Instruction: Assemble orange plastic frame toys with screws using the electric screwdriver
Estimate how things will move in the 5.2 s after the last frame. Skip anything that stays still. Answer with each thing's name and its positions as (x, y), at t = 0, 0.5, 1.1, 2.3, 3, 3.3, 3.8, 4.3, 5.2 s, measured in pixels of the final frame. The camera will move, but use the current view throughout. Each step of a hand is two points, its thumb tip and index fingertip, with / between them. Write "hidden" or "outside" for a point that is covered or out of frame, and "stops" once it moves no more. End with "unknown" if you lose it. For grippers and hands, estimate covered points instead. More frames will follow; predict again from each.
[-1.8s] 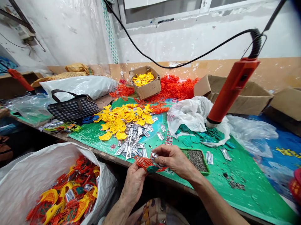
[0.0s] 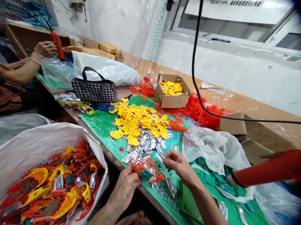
orange plastic toy frame with green insert: (147, 171) (147, 165) (152, 169) (158, 169) (156, 169) (155, 167) (160, 168) (164, 167) (148, 148)
silver plastic panel: (161, 157) (160, 162) (160, 169) (175, 173) (172, 174) (170, 171) (169, 173) (169, 174) (165, 177)
left hand: (144, 174)/(146, 168) (148, 169)/(150, 163) (156, 175)/(158, 165) (158, 176)/(162, 167) (158, 175)/(160, 168) (156, 172)/(158, 166) (156, 170)/(156, 164) (162, 176)/(166, 167) (146, 152)/(145, 152)
right hand: (164, 161)/(165, 159) (163, 166)/(163, 162) (168, 180)/(160, 178) (176, 174)/(175, 174) (177, 174)/(172, 169) (178, 172)/(173, 169) (178, 172)/(173, 176) (176, 170)/(174, 175) (163, 153)/(163, 153)

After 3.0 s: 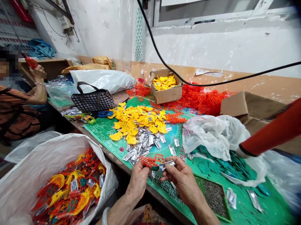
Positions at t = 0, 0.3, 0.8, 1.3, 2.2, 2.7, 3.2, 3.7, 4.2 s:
orange plastic toy frame with green insert: (152, 162) (152, 161) (156, 161) (159, 160) (142, 145) (142, 145) (137, 144) (146, 142) (162, 154)
silver plastic panel: hidden hidden hidden hidden (157, 143) (171, 168) (171, 168) (171, 168) hidden
silver plastic panel: hidden hidden hidden hidden hidden hidden (150, 137) (152, 156) (160, 166)
left hand: (154, 168)/(156, 162) (152, 166)/(154, 160) (152, 164)/(152, 158) (157, 168)/(162, 160) (139, 148)/(140, 148) (138, 150)/(139, 149) (133, 149)/(133, 150) (144, 147)/(144, 148) (159, 160)/(162, 158)
right hand: (166, 164)/(165, 161) (167, 162)/(166, 161) (168, 162)/(167, 167) (168, 160)/(169, 166) (161, 147)/(161, 148) (166, 156)/(165, 158) (152, 141)/(148, 142) (154, 156)/(154, 158) (162, 168)/(165, 162)

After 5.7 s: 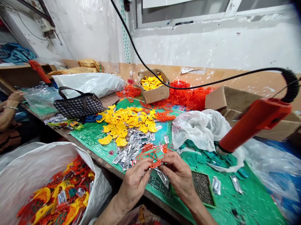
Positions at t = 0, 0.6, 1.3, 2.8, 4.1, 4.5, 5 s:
orange plastic toy frame with green insert: (153, 154) (154, 156) (150, 160) (148, 158) stops
silver plastic panel: (156, 165) hidden hidden (147, 168) (145, 169) (145, 169) (148, 169)
left hand: (148, 169)/(155, 166) (145, 173)/(153, 168) (141, 177)/(151, 170) (140, 173)/(144, 163) (139, 172)/(143, 162) (139, 172)/(143, 162) (140, 172)/(129, 156)
right hand: (160, 165)/(159, 163) (162, 168)/(159, 167) (162, 172)/(157, 171) (158, 170)/(152, 163) (157, 169)/(151, 164) stops

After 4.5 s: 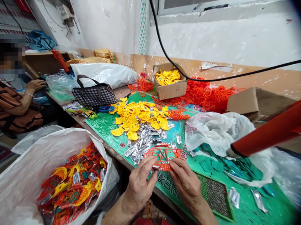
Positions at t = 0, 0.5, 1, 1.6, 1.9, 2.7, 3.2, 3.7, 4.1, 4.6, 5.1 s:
orange plastic toy frame with green insert: (162, 156) (161, 155) (152, 157) (151, 171) (150, 174) (154, 177) (154, 174) (149, 172) (133, 159) stops
silver plastic panel: (160, 167) (162, 167) (165, 164) (169, 164) (172, 173) (166, 177) (164, 175) (169, 177) (168, 175) (166, 180) (166, 180)
left hand: (153, 169)/(159, 160) (153, 169)/(145, 152) (161, 164)/(154, 150) (156, 154)/(155, 153) (158, 156)/(158, 156) (161, 160)/(157, 162) (161, 157)/(159, 158) (152, 154)/(151, 158) (133, 143)/(131, 148) (134, 143)/(133, 147) (134, 143)/(133, 148)
right hand: (173, 169)/(167, 164) (171, 167)/(167, 163) (168, 166)/(167, 169) (175, 165)/(177, 169) (175, 170)/(178, 172) (167, 173)/(166, 166) (166, 171)/(165, 165) (168, 168)/(166, 168) (168, 165)/(167, 164) (152, 130)/(151, 131) (149, 134)/(151, 131)

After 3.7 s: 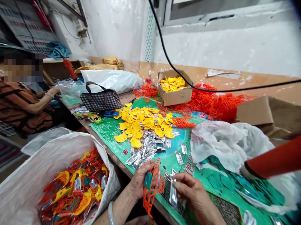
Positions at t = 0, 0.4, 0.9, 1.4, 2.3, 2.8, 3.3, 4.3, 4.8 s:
orange plastic toy frame with green insert: (152, 184) (135, 168) (136, 170) (136, 170) (137, 169) (143, 170) (153, 177) (158, 181) (162, 186)
silver plastic panel: hidden hidden hidden hidden (150, 136) (161, 156) (160, 174) (168, 179) (174, 185)
left hand: (155, 165)/(154, 169) (136, 151)/(134, 157) (137, 151)/(136, 155) (137, 152)/(136, 156) (138, 151)/(137, 155) (142, 153)/(140, 154) (152, 158)/(149, 159) (151, 158)/(152, 160) (153, 159)/(158, 164)
right hand: (173, 182)/(171, 182) (172, 178)/(171, 177) (155, 138)/(155, 139) (153, 141)/(155, 138) (153, 143)/(151, 145) (166, 162)/(163, 166) (169, 197)/(156, 184) (169, 186)/(170, 176) (172, 194)/(174, 177)

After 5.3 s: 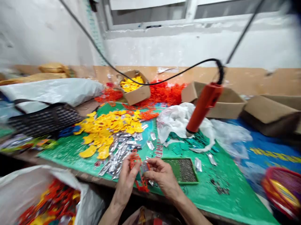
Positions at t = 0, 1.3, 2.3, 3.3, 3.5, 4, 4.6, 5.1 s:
orange plastic toy frame with green insert: hidden (127, 167) (155, 170) (149, 166) (153, 166) (162, 168) (158, 169) (159, 175)
silver plastic panel: (145, 168) (152, 160) hidden hidden hidden hidden hidden hidden
silver plastic panel: (198, 164) (198, 164) (195, 160) (154, 164) (150, 166) (158, 172) (162, 184) hidden
right hand: (141, 176)/(144, 165) (148, 164)/(147, 155) (197, 161)/(198, 161) (158, 173)/(161, 175) (160, 173)/(159, 176) (165, 174)/(165, 171) (168, 184)/(167, 183) (171, 190)/(168, 187)

